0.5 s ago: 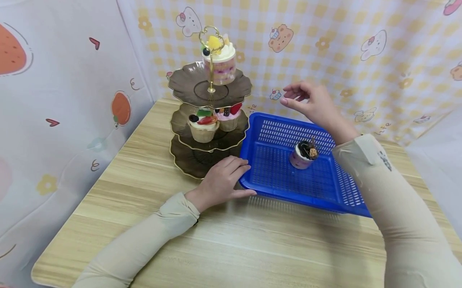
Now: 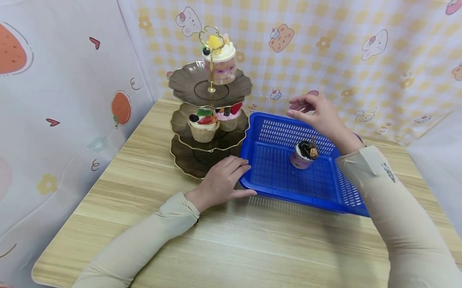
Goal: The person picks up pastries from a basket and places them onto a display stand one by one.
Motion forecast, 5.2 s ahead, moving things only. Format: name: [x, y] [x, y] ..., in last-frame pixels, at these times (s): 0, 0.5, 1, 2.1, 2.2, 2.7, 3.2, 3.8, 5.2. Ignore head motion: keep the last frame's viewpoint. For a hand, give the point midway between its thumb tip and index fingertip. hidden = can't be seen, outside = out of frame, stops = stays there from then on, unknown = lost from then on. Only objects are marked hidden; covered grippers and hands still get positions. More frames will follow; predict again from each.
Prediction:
right hand: [287, 107] [293, 121] [301, 132] [305, 140] [305, 141] [306, 151] stops

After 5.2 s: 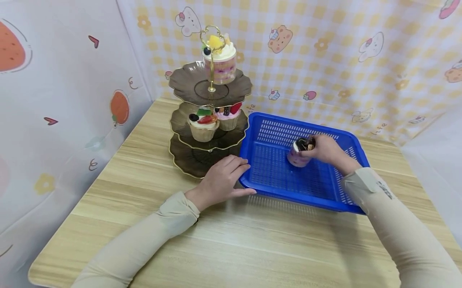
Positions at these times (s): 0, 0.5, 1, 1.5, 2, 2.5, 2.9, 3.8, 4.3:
dessert cup with chocolate and walnut topping: [300, 153] [303, 146] [303, 140] [304, 136] [305, 132] [304, 126] [303, 118] [286, 93] hidden
right hand: [304, 151] [307, 145] [307, 139] [308, 134] [307, 130] [306, 123] [306, 115] [289, 86] unknown

